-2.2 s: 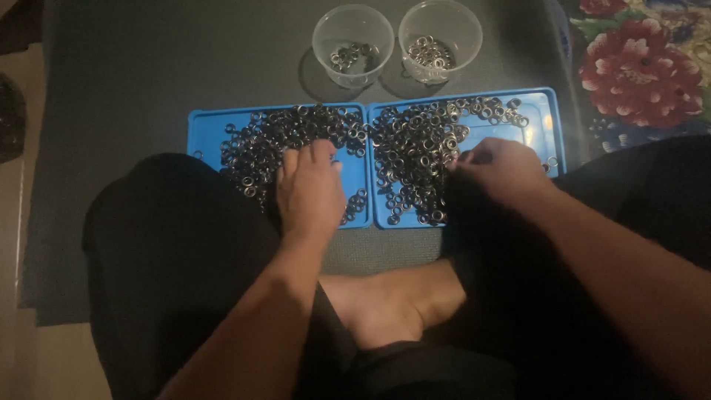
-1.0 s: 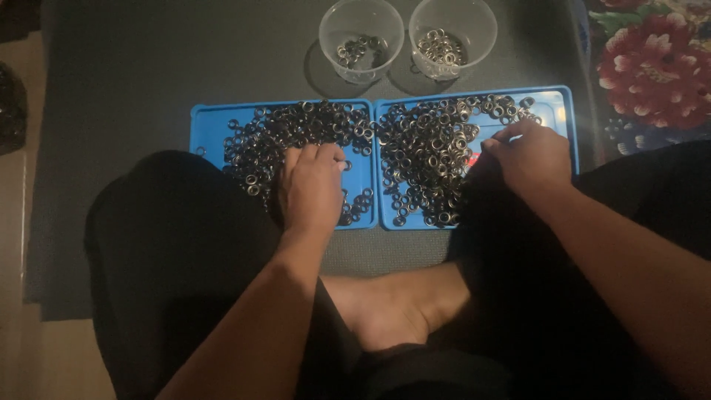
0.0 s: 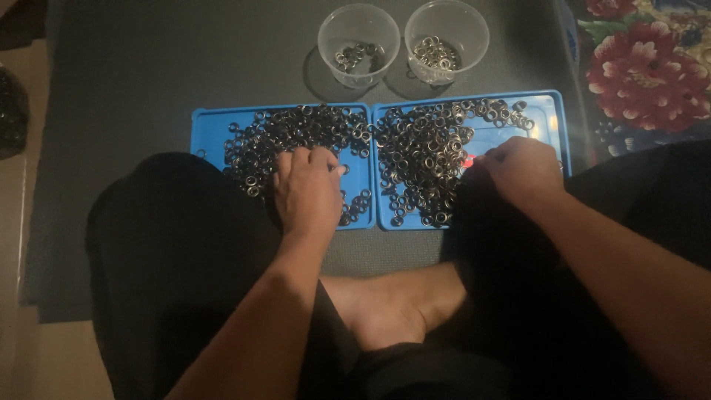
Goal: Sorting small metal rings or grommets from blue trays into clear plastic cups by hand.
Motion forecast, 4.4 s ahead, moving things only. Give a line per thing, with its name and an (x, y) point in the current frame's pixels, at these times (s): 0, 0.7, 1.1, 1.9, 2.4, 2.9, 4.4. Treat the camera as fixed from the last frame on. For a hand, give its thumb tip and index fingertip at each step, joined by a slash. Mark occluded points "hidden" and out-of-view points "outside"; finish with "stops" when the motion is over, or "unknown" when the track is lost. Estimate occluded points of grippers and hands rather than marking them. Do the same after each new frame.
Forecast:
left hand: (335, 172)/(333, 168) (327, 166)/(315, 166) (328, 167)/(320, 164) (346, 175)/(342, 156) (347, 176)/(347, 166) (346, 173)/(338, 168) (338, 169)/(334, 164)
right hand: (493, 157)/(496, 162) (488, 157)/(492, 168) (490, 161)/(491, 165) (491, 161)/(488, 157) (493, 157)/(485, 155) (485, 167)/(492, 164) (466, 165)/(471, 167)

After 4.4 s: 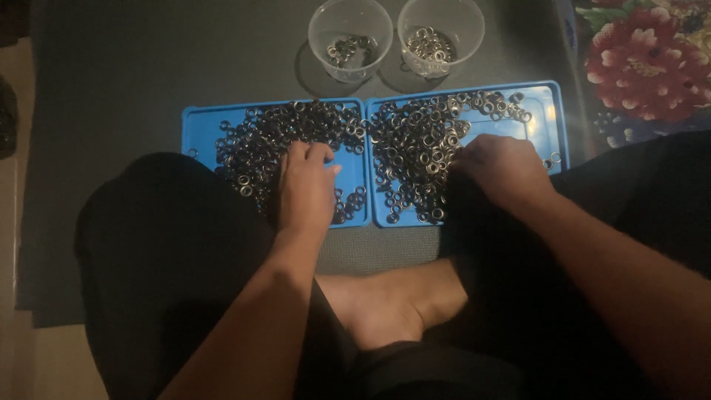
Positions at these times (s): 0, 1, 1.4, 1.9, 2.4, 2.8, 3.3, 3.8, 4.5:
left hand: (334, 168)/(330, 162) (314, 172)/(316, 166) (347, 184)/(343, 166) (328, 177)/(324, 164) (344, 199)/(341, 194) (312, 167)/(309, 166) (349, 190)/(343, 184) (310, 164)/(309, 150) (339, 176)/(338, 174)
right hand: (463, 162)/(468, 164) (462, 159)/(468, 159) (481, 162)/(467, 153) (486, 130)/(484, 153) (461, 168)/(464, 169) (483, 156)/(484, 155) (494, 156)/(488, 145) (458, 165)/(469, 153) (477, 151)/(484, 140)

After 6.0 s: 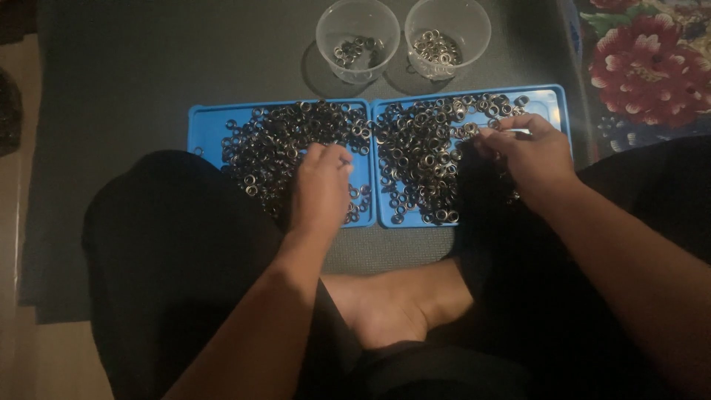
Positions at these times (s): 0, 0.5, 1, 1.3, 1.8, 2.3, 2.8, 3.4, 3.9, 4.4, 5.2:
handful of silver metal rings: (502, 152) (513, 139) hidden hidden hidden hidden hidden (488, 151) (493, 156) (503, 146) hidden
small bunch of dark metal grommets: (342, 163) (343, 164) (343, 165) (343, 165) (325, 152) hidden hidden hidden hidden hidden hidden
left hand: (343, 168)/(348, 163) (316, 160)/(315, 142) (327, 158)/(318, 145) (352, 171)/(344, 162) (330, 154)/(328, 152) (303, 172)/(298, 154) (334, 160)/(336, 155) (311, 156)/(314, 150) (304, 153)/(297, 140) (307, 161)/(313, 156) (323, 162)/(313, 152)
right hand: (484, 134)/(497, 127) (527, 127)/(526, 121) (491, 119)/(500, 133) (474, 137)/(490, 127) (480, 140)/(485, 136) (505, 113)/(502, 139) (471, 149)/(477, 149) (482, 141)/(469, 148) (477, 130)/(480, 121) (501, 127)/(495, 132) (465, 144)/(472, 141)

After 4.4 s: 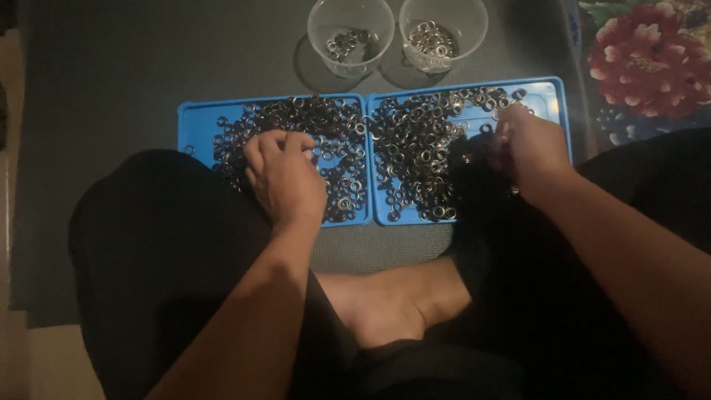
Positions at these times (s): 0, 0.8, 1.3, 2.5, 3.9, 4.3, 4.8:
handful of silver metal rings: (502, 144) hidden hidden hidden hidden (485, 154) (501, 148)
left hand: (305, 160)/(311, 155) (321, 161)/(311, 151) (302, 147)/(299, 145) (316, 162)/(311, 161) (320, 163)/(312, 165) (325, 158)/(320, 161) (329, 152)/(322, 141)
right hand: (501, 125)/(494, 130) (465, 142)/(471, 139) (485, 119)/(485, 125) (462, 147)/(473, 143) (473, 150)/(479, 141) (475, 142)/(481, 139) (498, 130)/(489, 117)

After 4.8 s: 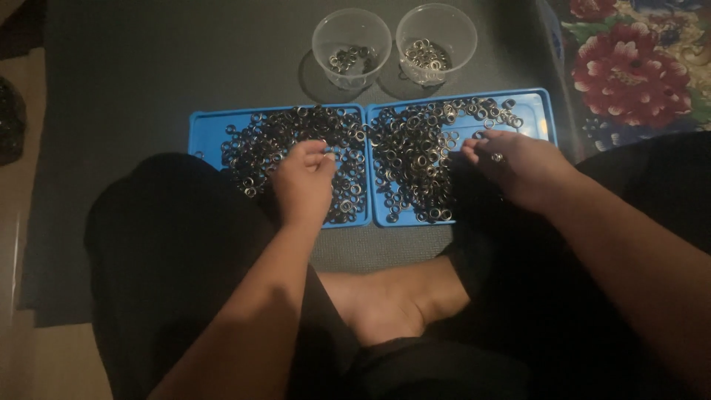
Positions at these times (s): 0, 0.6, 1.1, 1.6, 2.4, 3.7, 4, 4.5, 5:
handful of silver metal rings: (493, 158) (485, 152) (483, 154) (483, 154) (480, 160) (457, 149) (456, 158) (489, 158) (481, 159)
small bunch of dark metal grommets: (322, 158) (322, 164) (323, 166) (329, 171) (298, 168) hidden hidden (287, 164) (328, 161)
left hand: (330, 161)/(324, 151) (328, 161)/(332, 156) (328, 165)/(333, 159) (334, 168)/(342, 165) (307, 166)/(305, 163) (339, 173)/(340, 159) (349, 172)/(347, 162) (298, 158)/(297, 158) (339, 165)/(333, 163)
right hand: (490, 141)/(482, 130) (491, 147)/(477, 133) (488, 144)/(477, 136) (481, 139)/(470, 135) (478, 143)/(470, 137) (477, 154)/(457, 132) (463, 150)/(449, 145) (486, 125)/(488, 146) (481, 129)/(485, 149)

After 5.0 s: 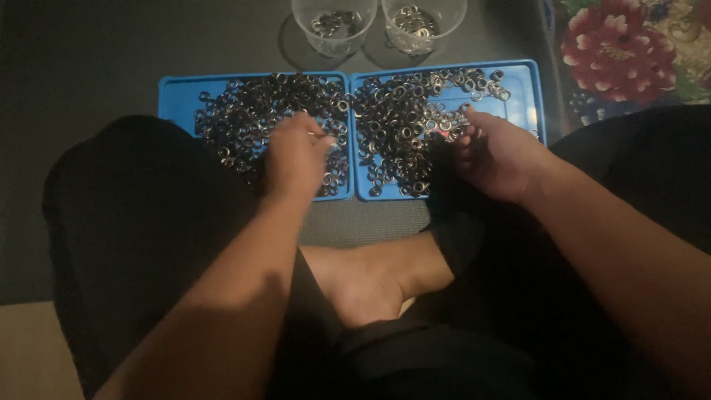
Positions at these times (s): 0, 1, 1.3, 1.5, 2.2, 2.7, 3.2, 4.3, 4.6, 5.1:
handful of silver metal rings: (471, 138) (473, 141) (473, 144) (467, 143) (473, 141) (493, 134) (455, 132) hidden hidden hidden
small bunch of dark metal grommets: (314, 137) (319, 164) (291, 136) (310, 136) (317, 144) (316, 142) (332, 154) (377, 172) stops
left hand: (326, 142)/(319, 139) (336, 186)/(325, 164) (306, 139)/(292, 131) (332, 126)/(318, 136) (330, 137)/(327, 138) (328, 139)/(326, 138) (351, 153)/(348, 151) (385, 181)/(380, 169) stops
right hand: (472, 107)/(475, 127) (473, 110)/(475, 129) (474, 109)/(473, 128) (468, 128)/(458, 124) (474, 125)/(466, 116) (506, 97)/(497, 112) (438, 137)/(442, 130) (440, 138)/(434, 126) (396, 165)/(387, 158) (472, 120)/(472, 107)

